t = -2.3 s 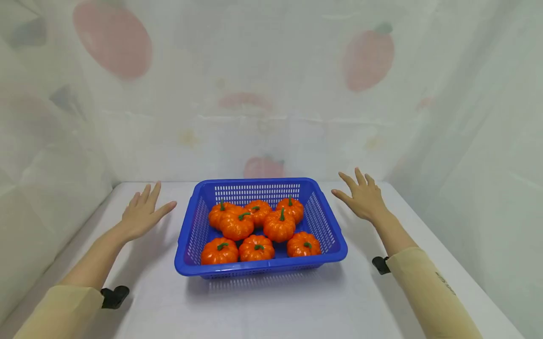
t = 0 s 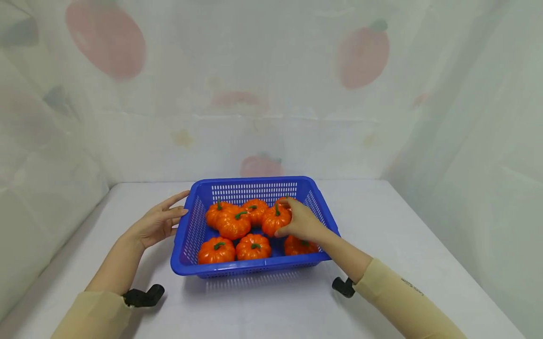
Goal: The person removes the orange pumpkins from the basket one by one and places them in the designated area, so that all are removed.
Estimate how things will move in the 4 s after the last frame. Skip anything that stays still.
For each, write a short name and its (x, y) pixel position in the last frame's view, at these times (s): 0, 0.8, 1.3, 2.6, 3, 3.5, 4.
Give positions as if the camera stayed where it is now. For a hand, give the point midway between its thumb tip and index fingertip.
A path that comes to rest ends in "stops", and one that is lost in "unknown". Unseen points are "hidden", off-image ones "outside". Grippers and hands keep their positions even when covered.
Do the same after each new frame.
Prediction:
small orange pumpkin: (276, 221) (291, 196) (316, 176) (335, 185) (336, 193) stops
right hand: (270, 218) (287, 193) (314, 173) (334, 183) (334, 190) stops

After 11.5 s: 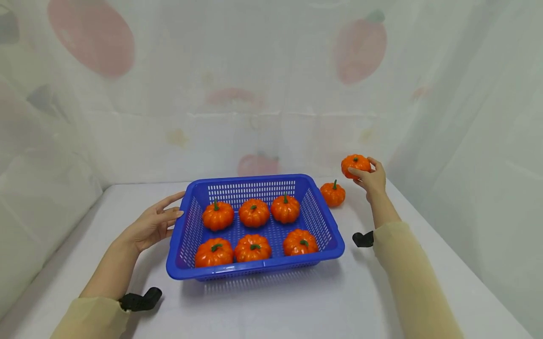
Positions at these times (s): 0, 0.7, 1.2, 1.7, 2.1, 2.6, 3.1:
small orange pumpkin: (356, 167) (361, 190) (358, 193) stops
right hand: (356, 163) (363, 187) (360, 191) (360, 192) (361, 190) (364, 167) (341, 137)

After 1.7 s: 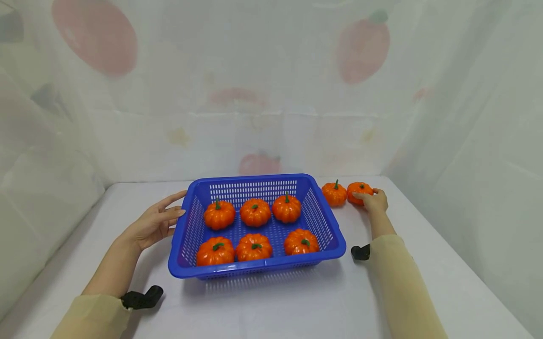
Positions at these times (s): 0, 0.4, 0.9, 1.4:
right hand: (362, 192) (363, 190) (365, 167) (343, 137)

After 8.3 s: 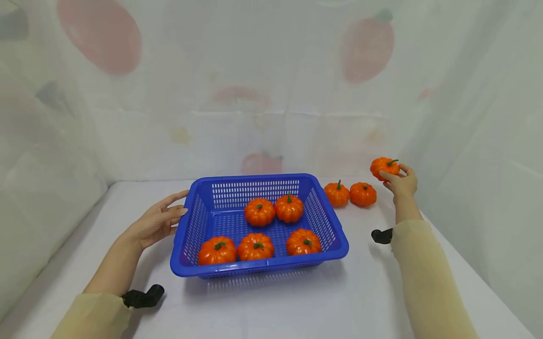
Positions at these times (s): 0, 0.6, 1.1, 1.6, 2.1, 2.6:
small orange pumpkin: (385, 169) (390, 188) (388, 195) stops
right hand: (386, 167) (392, 186) (391, 195) (393, 194) (404, 177) (386, 145)

